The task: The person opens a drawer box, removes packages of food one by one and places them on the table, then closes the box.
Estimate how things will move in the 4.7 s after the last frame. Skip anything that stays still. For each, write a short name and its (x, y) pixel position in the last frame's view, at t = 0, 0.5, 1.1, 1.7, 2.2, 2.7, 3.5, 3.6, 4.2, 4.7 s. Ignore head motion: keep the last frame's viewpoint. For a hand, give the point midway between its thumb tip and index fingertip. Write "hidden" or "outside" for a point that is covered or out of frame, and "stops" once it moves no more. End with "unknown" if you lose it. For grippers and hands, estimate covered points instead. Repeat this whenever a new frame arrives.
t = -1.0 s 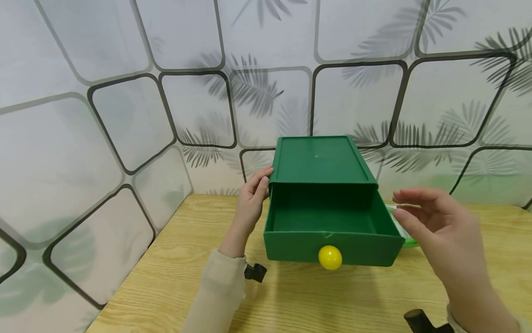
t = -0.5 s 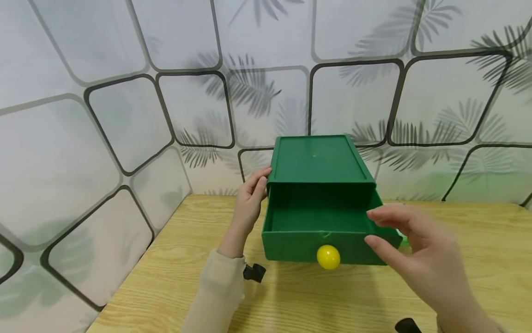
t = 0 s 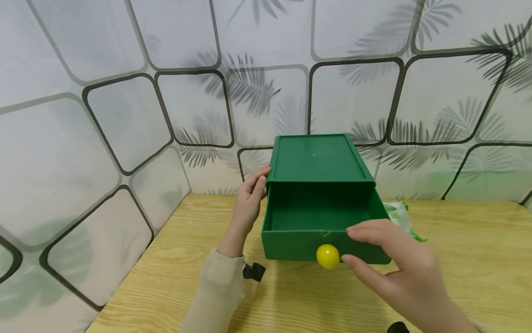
green drawer with yellow knob: (330, 239) (330, 239) (330, 239) (330, 234) (327, 221) (323, 206) (321, 197) stops
right hand: (357, 254) (321, 266) (316, 267) (316, 260) (315, 242) (313, 221) (313, 207) stops

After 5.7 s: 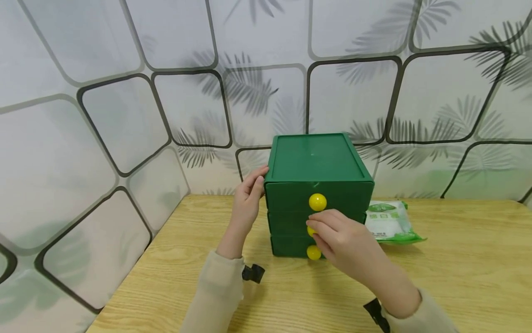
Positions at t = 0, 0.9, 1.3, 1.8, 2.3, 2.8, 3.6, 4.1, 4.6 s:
green drawer with yellow knob: (316, 225) (316, 225) (317, 225) (317, 231) (320, 242) (322, 253) (325, 267) stops
right hand: (307, 230) (308, 235) (310, 236) (312, 242) (313, 257) (312, 271) (313, 296) (312, 299) (308, 293)

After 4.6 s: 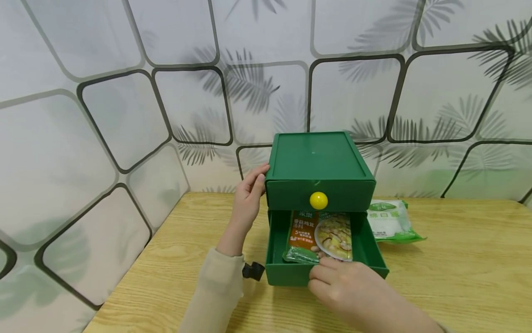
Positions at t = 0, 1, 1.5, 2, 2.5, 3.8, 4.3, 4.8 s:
green and brown food packet: (318, 238) (318, 238) (318, 238) (318, 238) (313, 237) (306, 234) stops
right hand: (309, 292) (318, 252) (331, 244) (339, 254) (333, 253) (320, 229) (320, 225) (325, 223)

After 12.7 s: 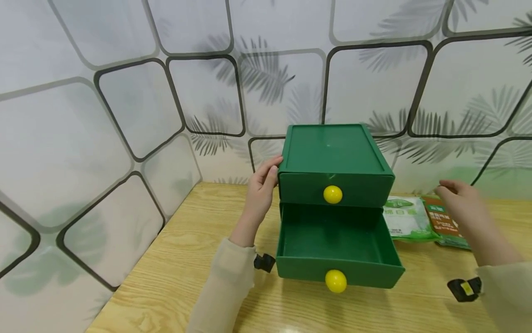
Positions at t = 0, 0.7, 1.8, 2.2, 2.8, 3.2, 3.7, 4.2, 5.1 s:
green drawer with yellow knob: (338, 263) (338, 263) (338, 263) (338, 263) (338, 263) (338, 263) (336, 261) (336, 253) (334, 239)
right hand: (437, 181) (418, 168) (393, 203) (370, 241) (324, 290) (317, 295) (318, 292) (319, 280) (320, 258)

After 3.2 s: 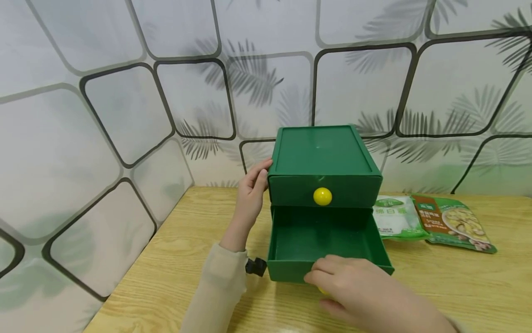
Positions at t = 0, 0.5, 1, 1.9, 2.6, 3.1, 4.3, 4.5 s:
green drawer with yellow knob: (328, 265) (327, 263) (327, 255) (325, 241) (323, 231) (322, 225) (320, 221) (320, 221)
right hand: (308, 298) (309, 294) (310, 282) (312, 260) (314, 248) stops

